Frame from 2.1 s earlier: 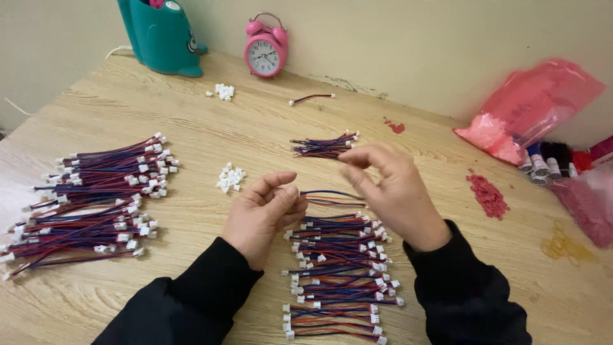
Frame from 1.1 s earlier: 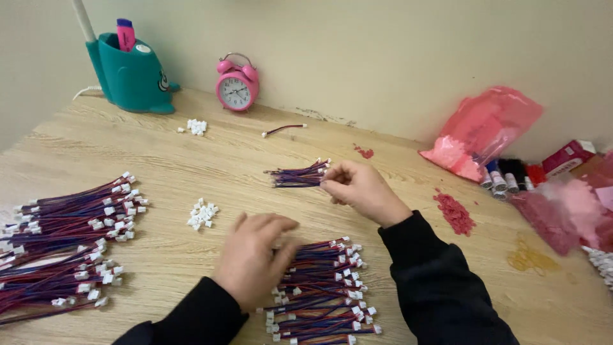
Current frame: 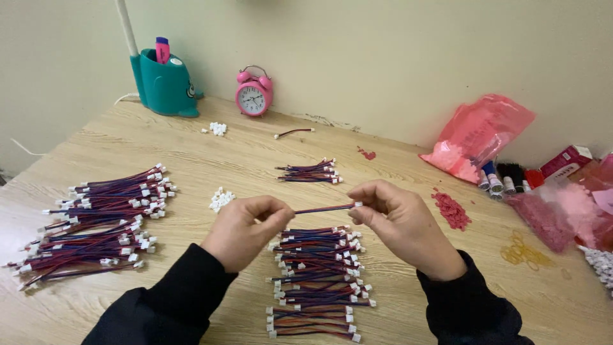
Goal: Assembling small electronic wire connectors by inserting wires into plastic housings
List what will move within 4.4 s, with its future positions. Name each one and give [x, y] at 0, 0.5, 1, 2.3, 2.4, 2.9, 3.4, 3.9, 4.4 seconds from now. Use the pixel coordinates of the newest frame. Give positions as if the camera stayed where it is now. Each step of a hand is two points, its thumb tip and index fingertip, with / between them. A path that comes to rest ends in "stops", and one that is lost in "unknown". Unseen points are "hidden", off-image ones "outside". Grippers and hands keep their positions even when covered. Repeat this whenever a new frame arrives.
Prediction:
red and blue wire pair with white connector: [323, 209] [310, 211] [305, 207] [305, 210] [304, 210] [301, 211] [305, 208] stops
small white plastic connector housing: hidden hidden hidden hidden [220, 207] [256, 209] [298, 210] stops
left hand: [288, 214]/[291, 216] [303, 210]/[307, 211] [295, 206]/[296, 207] [211, 209]/[212, 203] [218, 214]/[216, 208] [246, 210]/[240, 207] [289, 207]/[293, 199] [292, 215]/[296, 206] [292, 216]/[296, 209]
right hand: [353, 212]/[347, 197] [313, 207]/[315, 214] [317, 204]/[315, 213] [310, 211]/[307, 214] [311, 211]/[308, 216] [306, 212]/[305, 215] [311, 210]/[315, 219] stops

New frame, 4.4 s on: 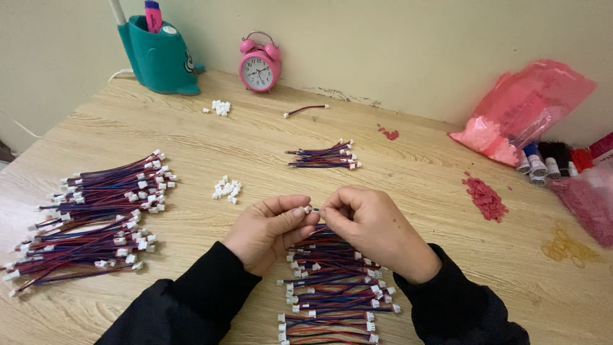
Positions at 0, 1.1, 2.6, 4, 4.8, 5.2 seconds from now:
red and blue wire pair with white connector: [318, 209] [317, 212] [312, 206] [333, 225] stops
red and blue wire pair with white connector: hidden hidden hidden [325, 160] [337, 157] [335, 173]
left hand: [302, 212]/[307, 203] [310, 217]/[313, 209] [300, 207]/[307, 200] [294, 215]/[306, 198] [308, 217]/[311, 205] [297, 188]/[296, 165]
right hand: [325, 212]/[325, 218] [320, 213]/[325, 221] [317, 207]/[321, 211] [358, 162]/[357, 161] [366, 158]/[366, 150] [362, 165]/[364, 156]

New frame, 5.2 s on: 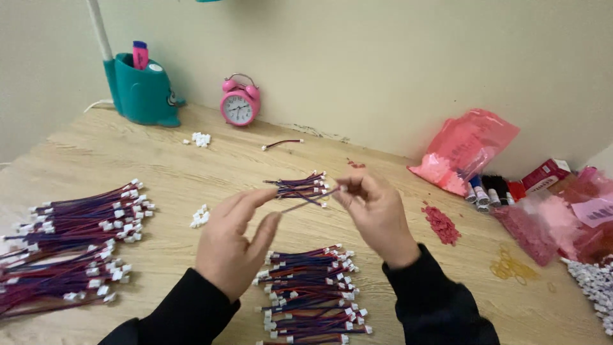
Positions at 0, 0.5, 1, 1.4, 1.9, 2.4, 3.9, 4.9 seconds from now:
red and blue wire pair with white connector: [310, 200] [316, 245] [323, 243] [329, 242] [302, 240] [287, 227] [288, 232] [295, 230]
left hand: [277, 213]/[276, 192] [311, 249]/[319, 247] [322, 249]/[321, 250] [295, 247]/[293, 255] [296, 243]/[296, 242] [281, 227]/[281, 233] [217, 224]/[214, 227] [286, 238]/[286, 229]
right hand: [333, 194]/[335, 185] [325, 254]/[321, 229] [321, 252]/[320, 231] [367, 232]/[366, 224] [307, 238]/[304, 241] [293, 225]/[301, 238] [293, 233]/[297, 243] [304, 232]/[308, 242]

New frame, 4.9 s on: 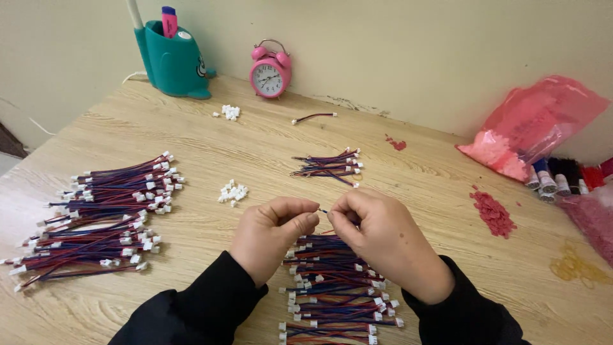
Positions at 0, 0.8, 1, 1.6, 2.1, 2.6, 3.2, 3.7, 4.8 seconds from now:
red and blue wire pair with white connector: [326, 212] [326, 218] [326, 220] [326, 221] [327, 223] [327, 226] [323, 223] stops
right hand: [335, 215]/[339, 226] [333, 218]/[340, 230] [332, 222]/[339, 231] [332, 223]/[340, 230] [334, 223]/[340, 229] [334, 226]/[343, 234] stops

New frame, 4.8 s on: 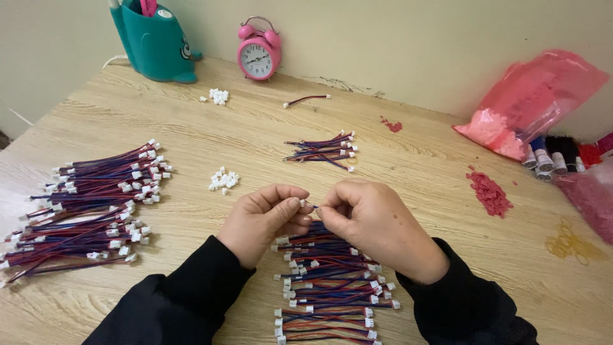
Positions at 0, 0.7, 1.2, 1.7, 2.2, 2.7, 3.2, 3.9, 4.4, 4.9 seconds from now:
right hand: [321, 211]/[324, 215] [321, 213]/[324, 219] [320, 215]/[326, 221] [319, 212]/[323, 219] [317, 209]/[317, 217] [316, 210]/[318, 216] [315, 202]/[315, 208] [312, 203]/[313, 209] [311, 200]/[313, 205] [307, 205]/[308, 210]

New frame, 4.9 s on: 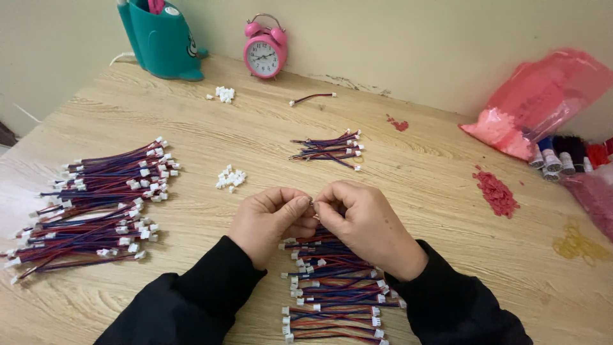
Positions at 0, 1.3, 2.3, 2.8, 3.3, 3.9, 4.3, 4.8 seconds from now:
red and blue wire pair with white connector: [315, 207] [311, 200] [307, 192] stops
small white plastic connector housing: [311, 201] [307, 197] [293, 191] [297, 195] stops
left hand: [305, 200]/[310, 202] [303, 196]/[306, 199] [290, 186]/[292, 184] [292, 191]/[295, 181] [293, 192]/[296, 182] [295, 191]/[297, 182] stops

